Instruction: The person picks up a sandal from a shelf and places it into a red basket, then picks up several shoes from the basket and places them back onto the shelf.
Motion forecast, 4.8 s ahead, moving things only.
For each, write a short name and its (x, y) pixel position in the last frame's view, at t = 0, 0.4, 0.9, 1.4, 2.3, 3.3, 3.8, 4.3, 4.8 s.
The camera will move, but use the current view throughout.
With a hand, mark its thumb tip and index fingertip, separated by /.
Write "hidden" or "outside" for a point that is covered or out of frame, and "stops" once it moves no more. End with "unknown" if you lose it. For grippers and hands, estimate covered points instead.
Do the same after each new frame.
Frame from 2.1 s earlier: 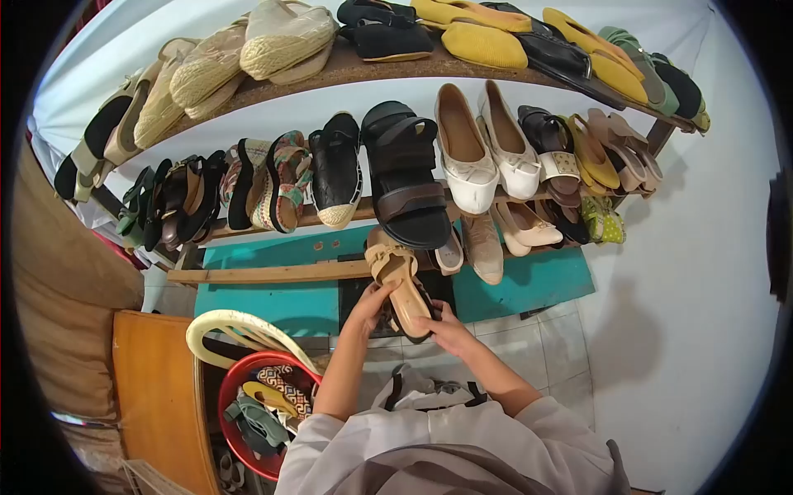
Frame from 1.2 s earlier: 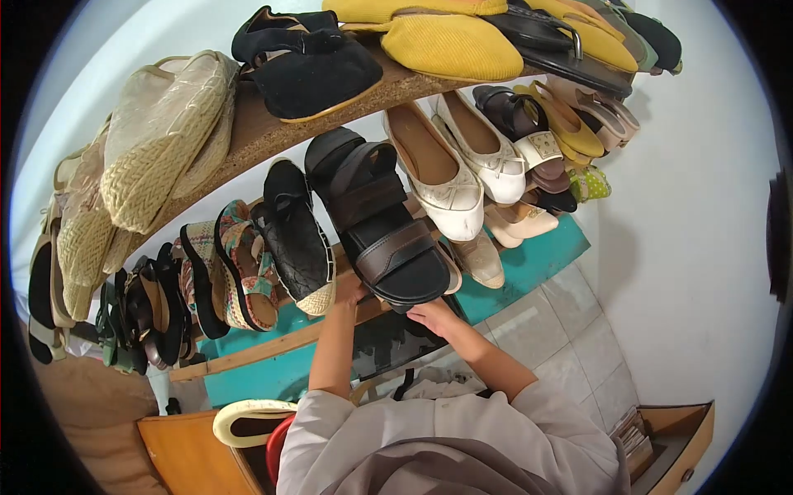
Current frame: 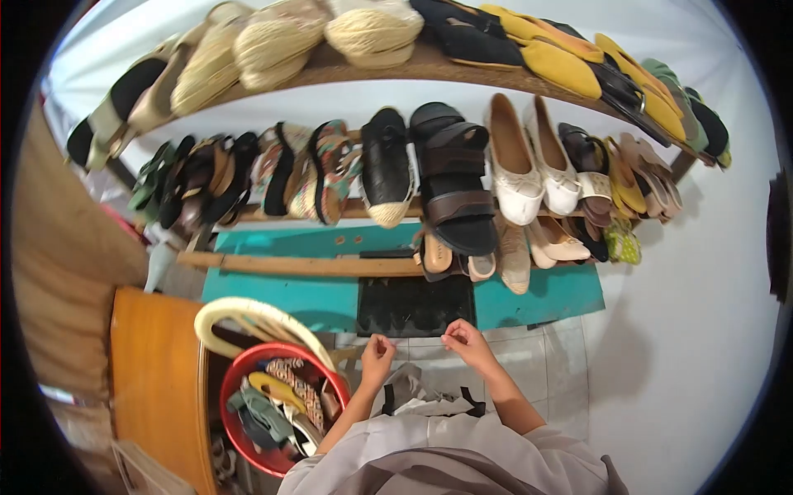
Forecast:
mint green sandals: (263, 417) (263, 417) (263, 417) (263, 417) (263, 417) (258, 413) (254, 419) (243, 415) (240, 420)
left hand: (393, 344)/(387, 346) (403, 434)/(398, 438) (360, 489)/(359, 494) outside outside (252, 424)/(255, 425) (247, 423)/(248, 425) (245, 429)/(250, 430) (243, 432)/(251, 428)
right hand: (443, 338)/(449, 336) (441, 403)/(444, 399) (375, 479)/(376, 474) outside (261, 472)/(261, 468) (273, 429)/(288, 417) (259, 442)/(277, 433) (248, 440)/(259, 429) (247, 448)/(256, 428)

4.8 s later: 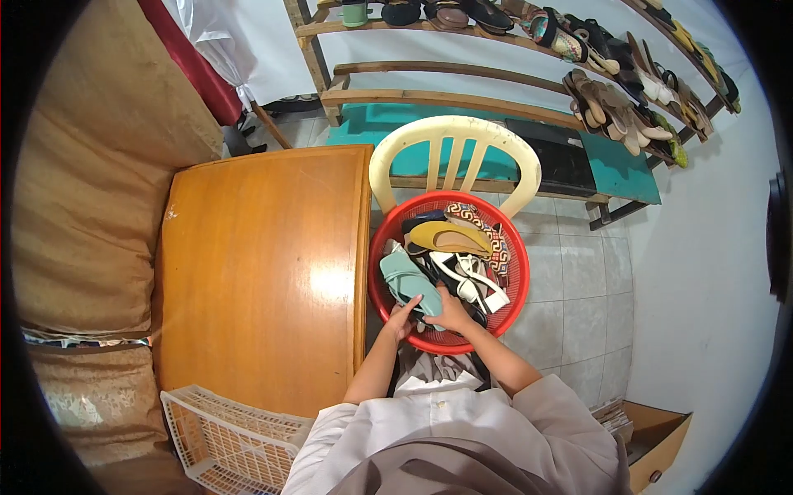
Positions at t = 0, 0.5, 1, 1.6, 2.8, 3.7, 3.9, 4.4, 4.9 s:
mint green sandals: (410, 283) (412, 289) (427, 298) (544, 296) (636, 217) (619, 134) (616, 122) (592, 105) (576, 102)
left hand: (419, 297)/(417, 296) (415, 293)/(415, 295) (430, 301)/(427, 292) (545, 309)/(518, 286) (638, 227)/(624, 218) (622, 139)/(593, 136) (617, 128)/(597, 123) (584, 100)/(571, 95) (565, 85)/(565, 91)
right hand: (425, 320)/(437, 286) (423, 319)/(438, 292) (437, 317)/(447, 283) (549, 309)/(532, 301) (639, 237)/(625, 229) (626, 147)/(609, 146) (623, 135)/(605, 137) (598, 110)/(584, 117) (582, 99)/(578, 111)

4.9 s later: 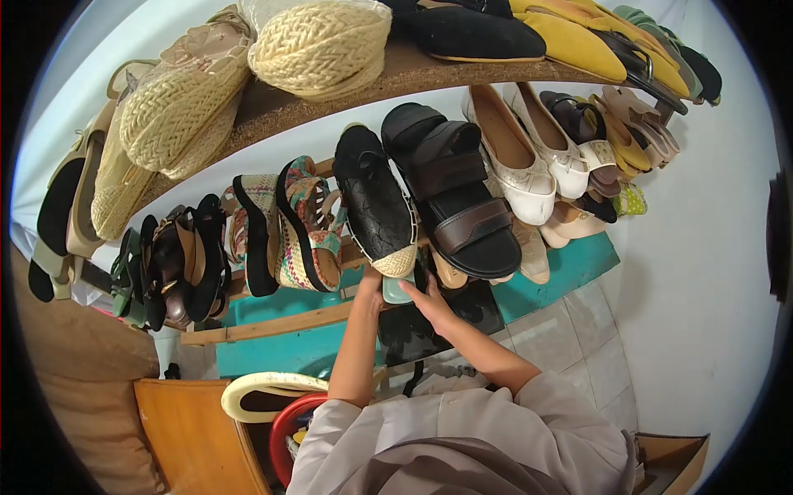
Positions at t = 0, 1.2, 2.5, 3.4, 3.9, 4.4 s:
left hand: (386, 252)/(395, 252) (390, 256)/(402, 256) (377, 285)/(368, 278) (438, 462)/(436, 461) outside outside
right hand: (403, 283)/(425, 270) (415, 274)/(416, 273) (428, 312)/(440, 285) (490, 439)/(489, 435) outside outside

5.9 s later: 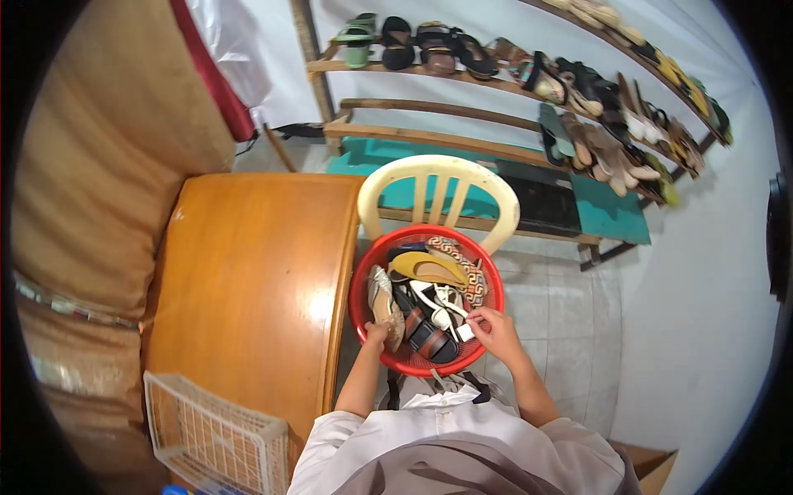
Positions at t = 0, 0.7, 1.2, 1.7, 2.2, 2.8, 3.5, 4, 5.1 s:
glittery pointed mules: (384, 307) (382, 306) (412, 290) (582, 337) (642, 348) (610, 252) (583, 193) (567, 172) (529, 142)
left hand: (391, 321)/(373, 321) (394, 316)/(392, 316) (415, 331)/(403, 313) (544, 381)/(546, 342) (620, 382)/(616, 357) (610, 275)/(598, 272) (600, 222)/(582, 215) (582, 198)/(561, 190) (529, 151)/(512, 141)
right hand: (472, 322)/(474, 318) (485, 357)/(489, 354) (490, 359)/(494, 354) (575, 351)/(574, 336) (641, 359)/(638, 348) (611, 301)/(607, 278) (599, 231)/(587, 219) (584, 208)/(574, 190) (535, 157)/(542, 146)

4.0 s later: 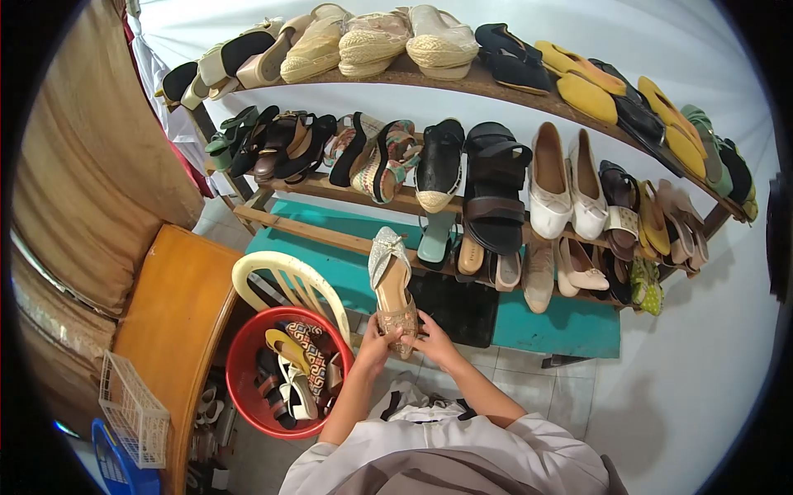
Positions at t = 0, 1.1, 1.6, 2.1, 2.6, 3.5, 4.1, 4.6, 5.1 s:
glittery pointed mules: (393, 290) (396, 240) (397, 238) (399, 239) (400, 228) stops
left hand: (401, 327)/(388, 309) (393, 250)/(385, 235) (397, 241)/(391, 233) (397, 242)/(388, 238) (380, 296)/(378, 293) (340, 434)/(336, 435) (244, 471)/(244, 472) (227, 468)/(229, 470) (202, 426)/(203, 429)
right hand: (402, 340)/(416, 310) (392, 260)/(412, 244) (395, 252)/(412, 241) (388, 259)/(412, 241) (393, 305)/(396, 300) (381, 429)/(384, 425) (264, 458)/(269, 457) (262, 446)/(263, 443) (270, 405)/(282, 394)

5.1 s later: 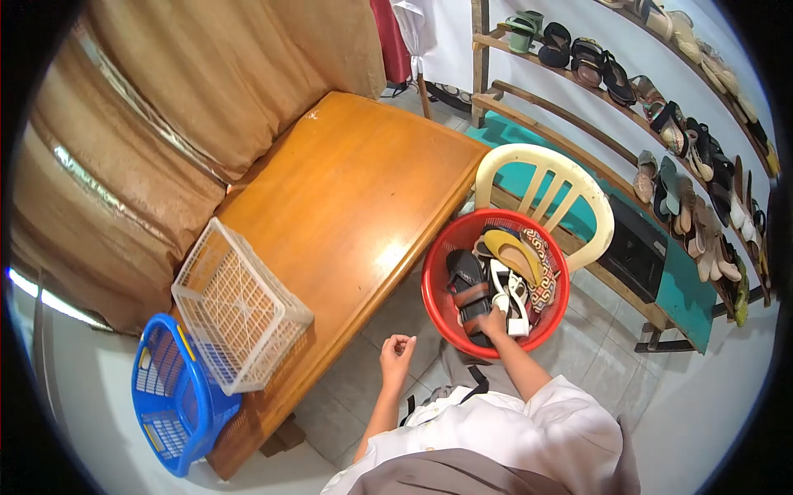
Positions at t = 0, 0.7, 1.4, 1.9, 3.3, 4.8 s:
black sandals with brown straps: (471, 296) (469, 295) (463, 291) (464, 295) (502, 291) (637, 341)
left hand: (414, 338)/(410, 342) (399, 297)/(395, 302) (393, 287)/(390, 290) (385, 293)/(383, 296) (486, 286)/(496, 276) (648, 284)/(652, 276)
right hand: (479, 316)/(494, 305) (470, 306)/(488, 300) (478, 303)/(485, 296) (468, 314)/(480, 302) (507, 340)/(517, 325) (662, 378)/(658, 366)

